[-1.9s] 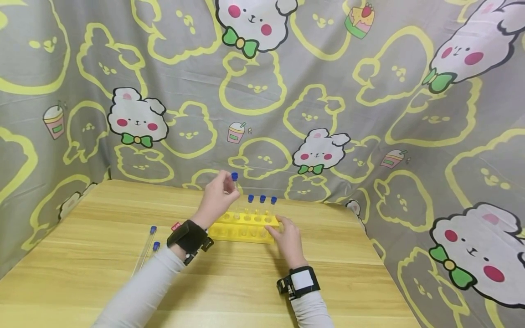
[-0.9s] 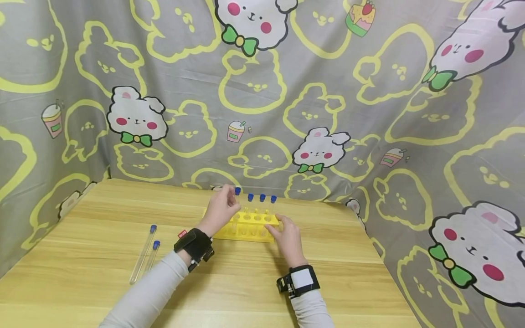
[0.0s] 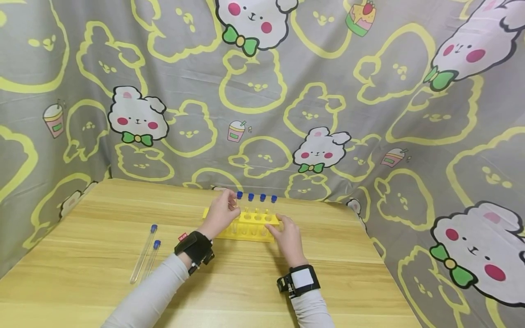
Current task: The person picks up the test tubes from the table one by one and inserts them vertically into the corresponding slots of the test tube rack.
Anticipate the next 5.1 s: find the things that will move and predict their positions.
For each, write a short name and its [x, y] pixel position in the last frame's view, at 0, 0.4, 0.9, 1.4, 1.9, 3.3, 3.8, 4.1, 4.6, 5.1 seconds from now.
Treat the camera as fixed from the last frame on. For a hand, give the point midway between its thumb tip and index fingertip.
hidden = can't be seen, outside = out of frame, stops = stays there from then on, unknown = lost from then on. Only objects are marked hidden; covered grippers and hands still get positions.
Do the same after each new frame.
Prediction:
clear test tube with blue cap: [144, 253] [144, 253] [144, 253] [144, 253] [143, 255] [145, 226] [173, 205] [193, 196] [215, 196] [225, 201]
left hand: [242, 205] [232, 204] [192, 213] [156, 230] [149, 243] [153, 214] [183, 192] [203, 185] [225, 186] [232, 192]

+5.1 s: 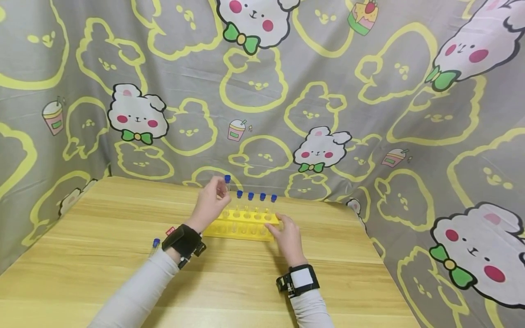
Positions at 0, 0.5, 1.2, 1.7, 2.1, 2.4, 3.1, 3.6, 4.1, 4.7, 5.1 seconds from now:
clear test tube with blue cap: [225, 200] [225, 208] stops
clear test tube with blue cap: [151, 257] [151, 257] [151, 257] [151, 257] [151, 257] [151, 257] [151, 257] [142, 272] [142, 261] [141, 237] [150, 220]
left hand: [232, 191] [231, 200] [230, 204] [217, 204] [191, 210] [166, 233] [154, 252] [155, 255] [158, 242] [156, 215] [166, 199]

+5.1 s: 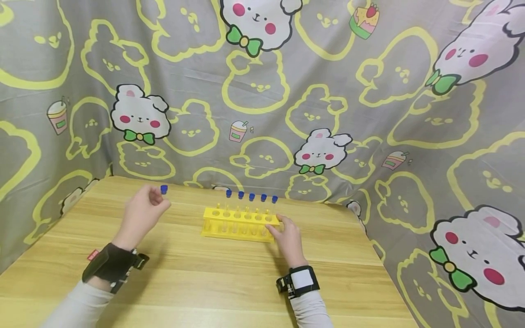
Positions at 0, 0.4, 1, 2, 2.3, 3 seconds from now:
clear test tube with blue cap: [157, 217] [179, 206] [207, 197] [217, 208] stops
left hand: [168, 199] [189, 188] [213, 179] [222, 194] [222, 197] [221, 200]

